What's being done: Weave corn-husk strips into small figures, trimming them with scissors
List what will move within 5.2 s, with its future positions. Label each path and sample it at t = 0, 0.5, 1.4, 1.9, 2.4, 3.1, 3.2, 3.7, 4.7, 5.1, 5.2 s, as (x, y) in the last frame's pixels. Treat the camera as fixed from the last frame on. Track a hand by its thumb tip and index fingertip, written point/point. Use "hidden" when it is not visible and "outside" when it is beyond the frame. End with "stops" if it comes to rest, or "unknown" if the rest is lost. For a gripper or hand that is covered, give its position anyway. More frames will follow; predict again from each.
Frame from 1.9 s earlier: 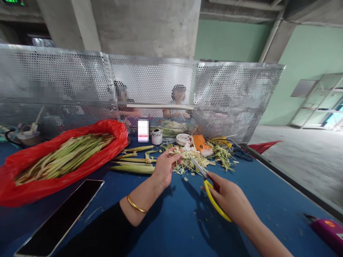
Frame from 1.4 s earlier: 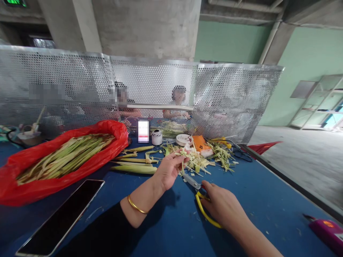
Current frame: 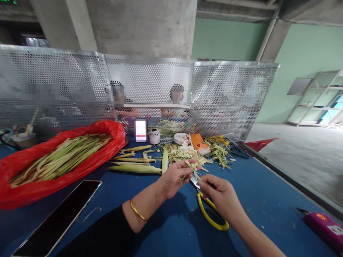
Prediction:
small woven corn-husk figure: (194, 171) (195, 171) (192, 170) (189, 169) (191, 167) (200, 175) stops
left hand: (196, 170)/(197, 161) (197, 170)/(198, 164) (198, 172)/(193, 168) (194, 168)/(191, 162) (197, 169)/(193, 162) (200, 168)/(197, 172) (199, 167)/(197, 172) (204, 173)/(200, 165) (203, 174)/(197, 170) (200, 169)/(197, 172) (201, 171)/(198, 173)
right hand: (198, 182)/(202, 192) (202, 178)/(203, 188) (204, 178)/(205, 189) (205, 187)/(201, 188) (207, 180)/(203, 185) (196, 178)/(200, 191) (196, 178)/(201, 191) (198, 178)/(198, 184) (198, 177)/(198, 182) (197, 177)/(197, 183) (197, 177)/(199, 186)

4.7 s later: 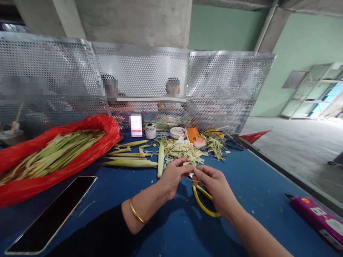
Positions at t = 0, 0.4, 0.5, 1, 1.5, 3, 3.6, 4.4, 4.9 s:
broad pale green corn husk: (161, 158) (161, 158) (161, 158) (161, 158) (161, 158) (161, 158) (157, 162) (138, 193) (148, 194)
left hand: (197, 166)/(192, 162) (194, 162)/(192, 164) (195, 163)/(193, 165) (194, 161)/(190, 165) (190, 156)/(189, 163) (167, 185)/(168, 187) (145, 183)/(150, 187) (151, 186)/(152, 189) (155, 192)/(157, 194)
right hand: (193, 169)/(193, 174) (192, 169)/(192, 175) (192, 169)/(194, 178) (197, 164)/(196, 174) (193, 170)/(195, 177) (189, 189)/(185, 186) (161, 172)/(166, 163) (147, 207)/(152, 196) (152, 200)/(160, 210)

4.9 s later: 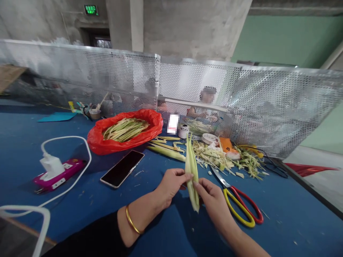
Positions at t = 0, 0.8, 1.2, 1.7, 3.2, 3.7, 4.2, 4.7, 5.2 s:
scissors with yellow and red handles: (232, 193) (232, 193) (232, 193) (232, 193) (232, 193) (232, 193) (232, 193) (230, 196) (229, 184)
broad pale green corn husk: (192, 173) (197, 182) (196, 186) (193, 184) (199, 178) (189, 167) (191, 165) (198, 166) (184, 167)
left hand: (195, 175)/(194, 179) (202, 183)/(198, 187) (198, 176)/(190, 171) (187, 175)/(193, 165) (193, 166)/(187, 169) (190, 167)/(188, 166) (188, 165)/(181, 180) (203, 168)/(199, 175) (200, 155)/(197, 159)
right hand: (193, 180)/(196, 191) (202, 174)/(199, 178) (200, 178)/(199, 186) (198, 181)/(198, 191) (205, 175)/(205, 181) (194, 180)/(194, 186) (210, 170)/(209, 176) (220, 182)/(218, 173) (237, 194)/(227, 182)

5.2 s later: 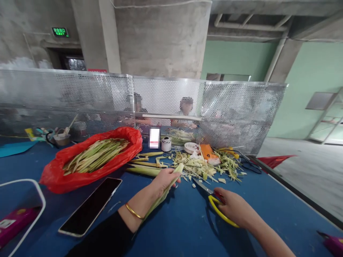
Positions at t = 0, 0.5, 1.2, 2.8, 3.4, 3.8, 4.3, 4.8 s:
scissors with yellow and red handles: (213, 196) (210, 190) (210, 188) (212, 205) (220, 210) stops
broad pale green corn husk: (167, 188) (177, 173) (186, 175) (173, 206) (175, 215) (177, 209) (190, 195) (184, 200)
narrow corn-husk strip: hidden hidden hidden hidden hidden hidden (170, 182) (138, 171)
left hand: (182, 171)/(180, 175) (183, 170)/(181, 178) (196, 172)/(192, 179) (179, 175)/(174, 176) (173, 180)/(172, 185) (188, 199)/(182, 193) (175, 189)/(175, 186) (166, 174)/(162, 167)
right hand: (222, 205)/(213, 193) (203, 196)/(204, 188) (201, 194)/(202, 190) (208, 191)/(209, 194) (175, 194)/(177, 203) (176, 193)/(180, 200) (191, 180)/(193, 187) (185, 183)/(188, 190)

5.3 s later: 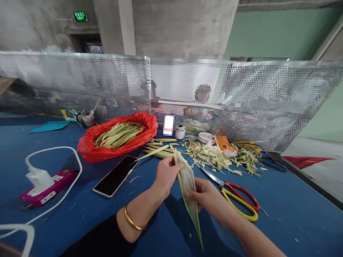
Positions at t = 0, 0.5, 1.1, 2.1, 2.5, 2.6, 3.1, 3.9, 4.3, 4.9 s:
broad pale green corn husk: (188, 189) (175, 176) (197, 207) (199, 209) (195, 215) (195, 215) (201, 216) stops
left hand: (184, 164)/(183, 163) (173, 155)/(172, 154) (203, 183)/(201, 185) (200, 182)/(198, 182) (198, 177)/(195, 180) (198, 177)/(196, 181) (200, 178)/(197, 180) (204, 182)/(200, 178) (204, 183)/(200, 179) (201, 179)/(199, 180)
right hand: (184, 192)/(186, 190) (193, 200)/(195, 202) (202, 174)/(204, 183) (205, 179)/(203, 177) (197, 182)/(198, 181) (197, 183)/(199, 182) (198, 177)/(201, 184) (199, 180)/(201, 185) (200, 182)/(202, 186) (199, 179)/(201, 183)

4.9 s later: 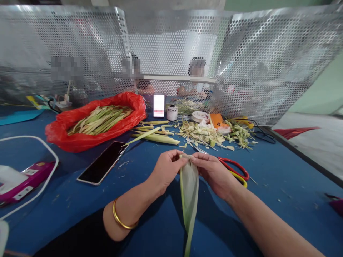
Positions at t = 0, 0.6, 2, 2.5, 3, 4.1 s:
broad pale green corn husk: (189, 194) (186, 189) (182, 176) (179, 176) (180, 172) (180, 166)
left hand: (191, 158)/(189, 159) (184, 152)/(183, 154) (184, 154)/(181, 162) (181, 152)/(176, 162) (181, 152)/(178, 160) (181, 152)/(175, 162)
right hand: (189, 159)/(191, 163) (184, 162)/(188, 168) (186, 158)/(188, 166) (189, 157)/(191, 165) (181, 162)/(184, 169) (181, 161)/(184, 168)

